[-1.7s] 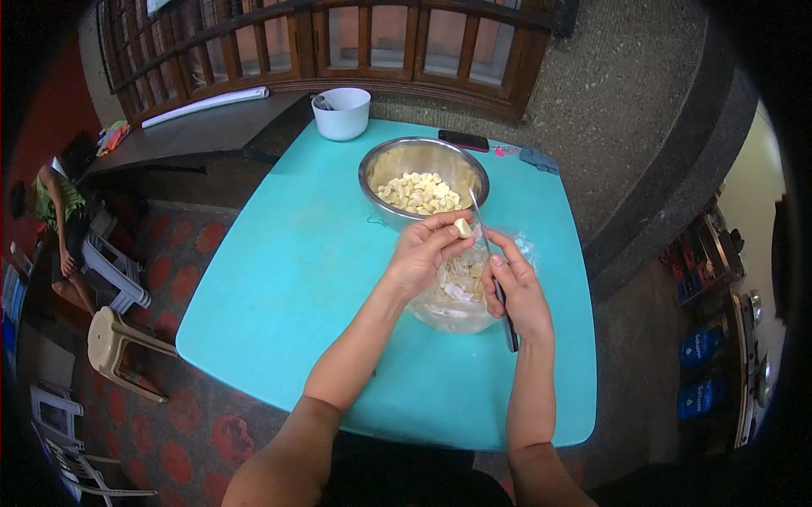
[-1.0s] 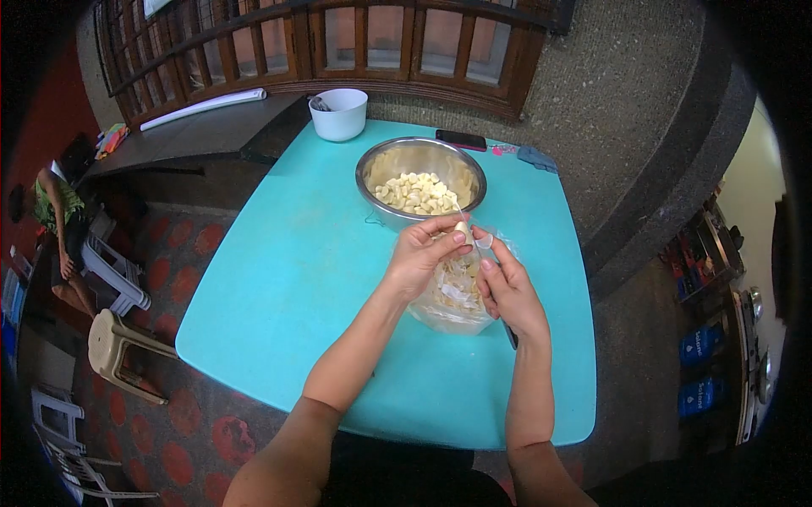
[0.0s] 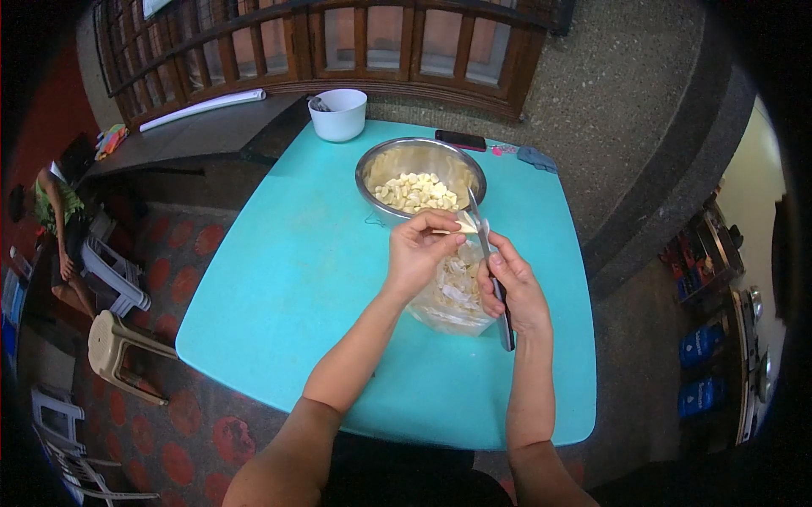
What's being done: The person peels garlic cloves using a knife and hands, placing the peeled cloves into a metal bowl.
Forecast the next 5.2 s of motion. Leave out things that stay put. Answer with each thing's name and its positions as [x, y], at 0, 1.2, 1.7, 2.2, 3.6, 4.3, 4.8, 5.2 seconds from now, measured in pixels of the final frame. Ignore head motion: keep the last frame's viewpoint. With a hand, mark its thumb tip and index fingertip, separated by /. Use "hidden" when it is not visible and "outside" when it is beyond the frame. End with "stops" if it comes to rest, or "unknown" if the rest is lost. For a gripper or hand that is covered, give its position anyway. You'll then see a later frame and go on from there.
black-handled knife: [491, 267] [493, 256] [493, 274] [500, 270] [514, 264] [516, 266] [488, 266] [485, 264]
garlic clove: [464, 227] [439, 215] [421, 172] hidden hidden hidden hidden hidden
left hand: [461, 238]/[456, 227] [432, 210]/[447, 209] [423, 179]/[418, 168] [445, 246]/[454, 242] [476, 279]/[484, 263] [479, 256]/[477, 242] [464, 236]/[472, 230] [469, 249]/[468, 236]
right hand: [493, 252]/[478, 236] [498, 264]/[489, 238] [500, 282]/[498, 272] [507, 274]/[500, 266] [512, 266]/[506, 252] [516, 263]/[504, 252] [489, 266]/[483, 252] [484, 267]/[480, 237]

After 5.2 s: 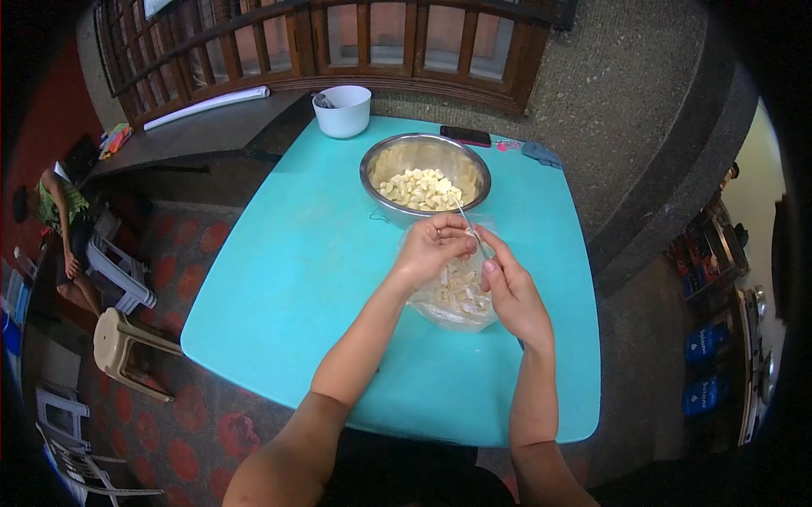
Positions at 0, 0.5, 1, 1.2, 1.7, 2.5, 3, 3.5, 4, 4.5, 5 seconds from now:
left hand: [472, 245]/[472, 232] [467, 235]/[465, 223] [469, 234]/[466, 226] [467, 234]/[465, 227] [464, 233]/[460, 227] [467, 230]/[469, 220] [466, 229]/[467, 210] [468, 241]/[464, 224] [462, 237]/[465, 218] [458, 228]/[468, 217] [460, 228]/[469, 216]
right hand: [488, 262]/[484, 232] [485, 263]/[485, 228] [484, 262]/[480, 233] [484, 261]/[479, 233] [483, 262]/[479, 234] [502, 242]/[490, 236] [500, 243]/[487, 238] [483, 258]/[474, 233] [493, 251]/[480, 235] [480, 261]/[475, 227] [483, 259]/[473, 231]

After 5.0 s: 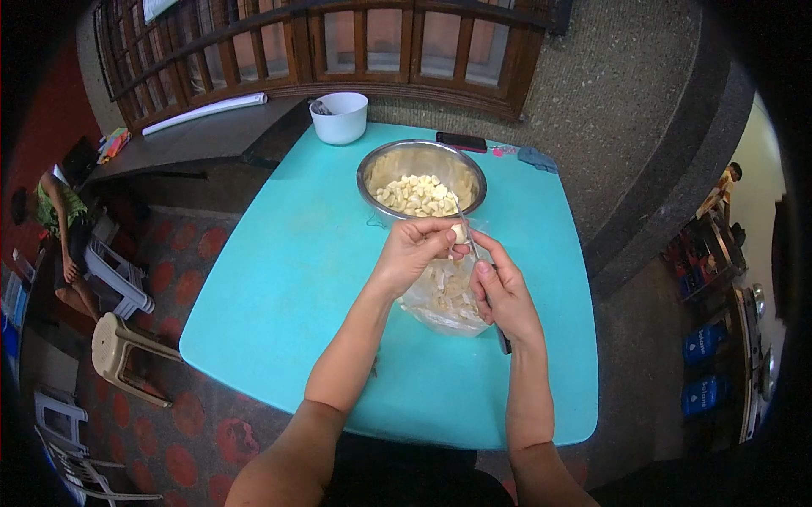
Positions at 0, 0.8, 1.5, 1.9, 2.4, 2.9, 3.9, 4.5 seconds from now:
garlic clove: [458, 233] [459, 230] [456, 229] [453, 231] [456, 234] [457, 232] [452, 233] [410, 213]
left hand: [455, 233]/[464, 221] [455, 231]/[455, 224] [456, 237]/[462, 219] [459, 241]/[463, 217] [463, 243]/[467, 221] [458, 241]/[453, 224] [455, 245]/[454, 226] [407, 219]/[407, 205]
right hand: [478, 263]/[468, 236] [484, 258]/[473, 234] [480, 261]/[468, 239] [475, 263]/[465, 236] [480, 262]/[466, 237] [490, 258]/[475, 234] [480, 261]/[469, 237] [477, 282]/[473, 259]

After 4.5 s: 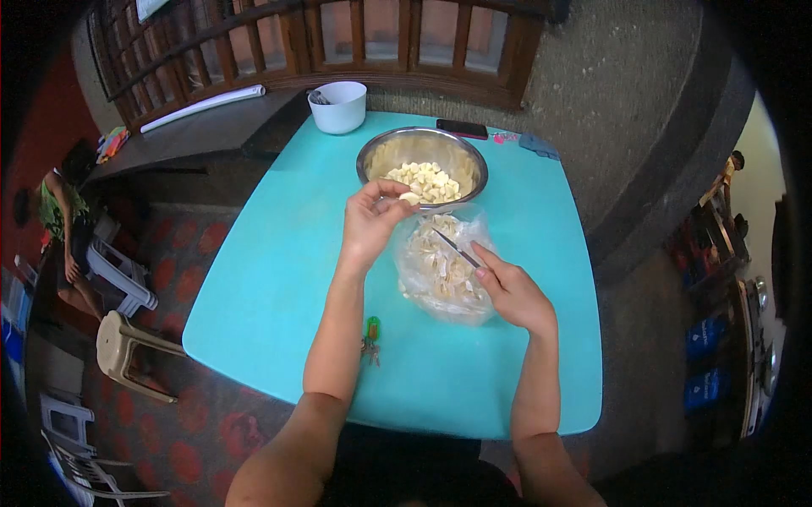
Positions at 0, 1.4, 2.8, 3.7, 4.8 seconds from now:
black-handled knife: [478, 266] [486, 263] [573, 354] [568, 382] [568, 380]
left hand: [407, 205]/[406, 192] [446, 229]/[455, 220] [491, 280]/[493, 266] [552, 297]/[556, 285] [524, 271]/[529, 259]
right hand: [479, 269]/[475, 246] [483, 278]/[473, 269] [558, 355]/[574, 341] [570, 375]/[569, 361] [571, 368]/[570, 355]

